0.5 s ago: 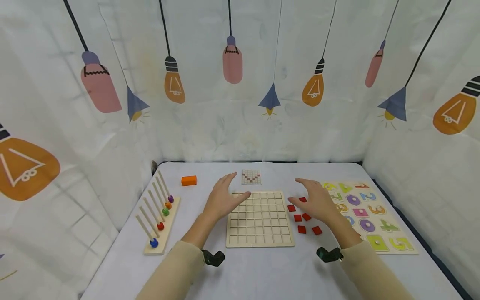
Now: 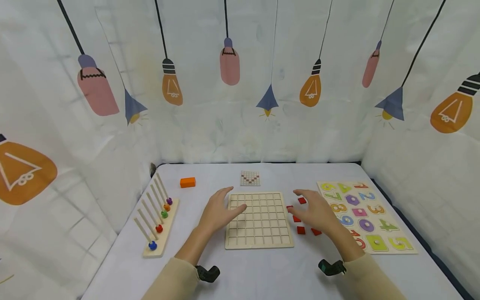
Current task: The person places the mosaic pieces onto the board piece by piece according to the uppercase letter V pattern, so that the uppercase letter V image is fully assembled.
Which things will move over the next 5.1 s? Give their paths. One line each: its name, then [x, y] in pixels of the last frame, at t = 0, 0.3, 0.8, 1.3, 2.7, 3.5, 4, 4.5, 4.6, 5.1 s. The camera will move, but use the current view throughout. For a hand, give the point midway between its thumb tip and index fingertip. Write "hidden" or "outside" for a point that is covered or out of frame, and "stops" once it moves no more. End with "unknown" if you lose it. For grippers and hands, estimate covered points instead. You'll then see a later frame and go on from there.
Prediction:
red square mosaic tile: [301, 230] [301, 230] [301, 230] [301, 230] [300, 229] [298, 223] [289, 222] [279, 224] [278, 224] [272, 225]
left hand: [232, 197] [228, 205] [227, 213] [226, 219] [226, 228] stops
right hand: [285, 202] [287, 210] [290, 223] [293, 230] [292, 233] [290, 227] [279, 226] [270, 230] [269, 230] [262, 230]

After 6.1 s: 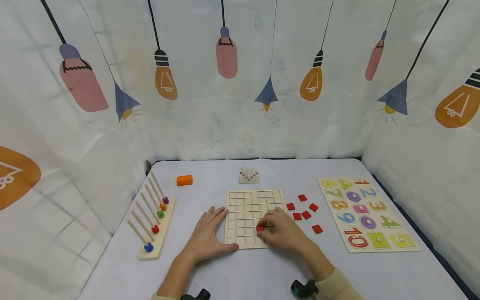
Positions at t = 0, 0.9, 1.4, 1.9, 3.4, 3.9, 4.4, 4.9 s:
right hand: [250, 233] [249, 235] [250, 232] [259, 231] [295, 229] [302, 231] [308, 234] [309, 234]

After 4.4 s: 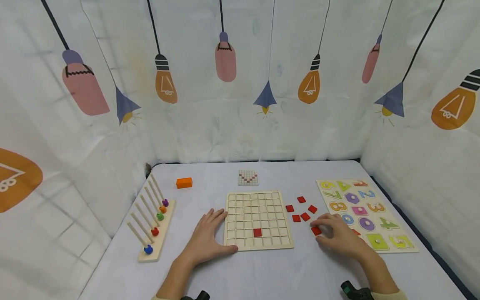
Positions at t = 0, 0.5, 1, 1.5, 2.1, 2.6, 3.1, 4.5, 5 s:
red square mosaic tile: [316, 231] [316, 231] [316, 230] [313, 226] [303, 224] [294, 222] [284, 221] [258, 222] [251, 223]
right hand: [307, 236] [308, 235] [308, 234] [305, 230] [296, 228] [286, 227] [275, 225] [249, 227] [241, 227]

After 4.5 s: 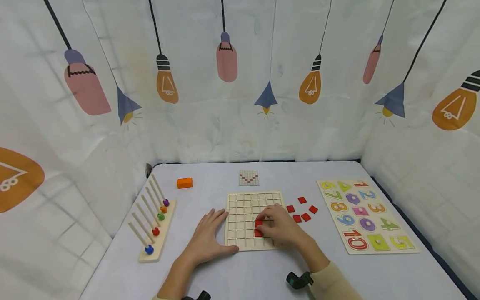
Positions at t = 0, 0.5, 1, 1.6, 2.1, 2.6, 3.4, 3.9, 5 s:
red square mosaic tile: [259, 223] [251, 223] stops
right hand: [249, 227] [242, 227] [239, 228] [239, 228] [240, 228] [248, 226] [266, 224] [277, 222] [287, 221]

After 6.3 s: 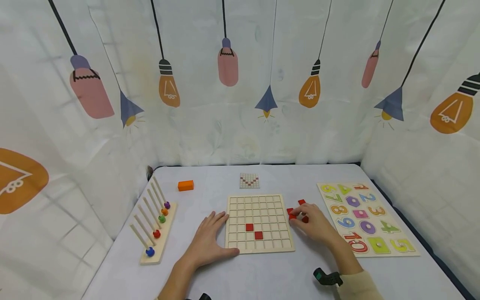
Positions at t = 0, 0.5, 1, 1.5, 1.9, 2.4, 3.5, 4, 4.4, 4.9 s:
red square mosaic tile: [293, 217] [280, 216] [268, 215] [258, 216] [253, 217] [244, 218] [240, 219] stops
right hand: [285, 221] [270, 220] [258, 220] [248, 220] [242, 221] [234, 222] [231, 223] [231, 222] [235, 219] [246, 219]

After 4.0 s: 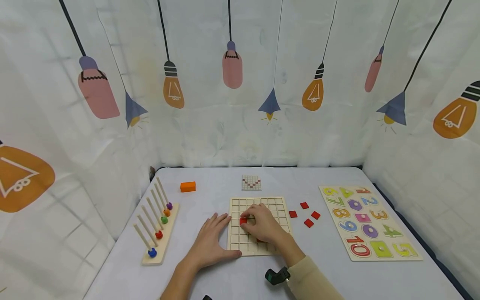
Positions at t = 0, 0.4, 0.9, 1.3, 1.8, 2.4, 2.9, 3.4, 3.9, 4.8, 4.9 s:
red square mosaic tile: [293, 214] [293, 214] [293, 214] [293, 214] [293, 214] [293, 214] [293, 214] [293, 214] [293, 213] [283, 211] [281, 211]
right hand: [233, 224] [238, 221] [248, 220] [256, 220] [266, 218] [280, 216] [284, 216] [284, 217] [284, 217] [273, 215] [271, 214]

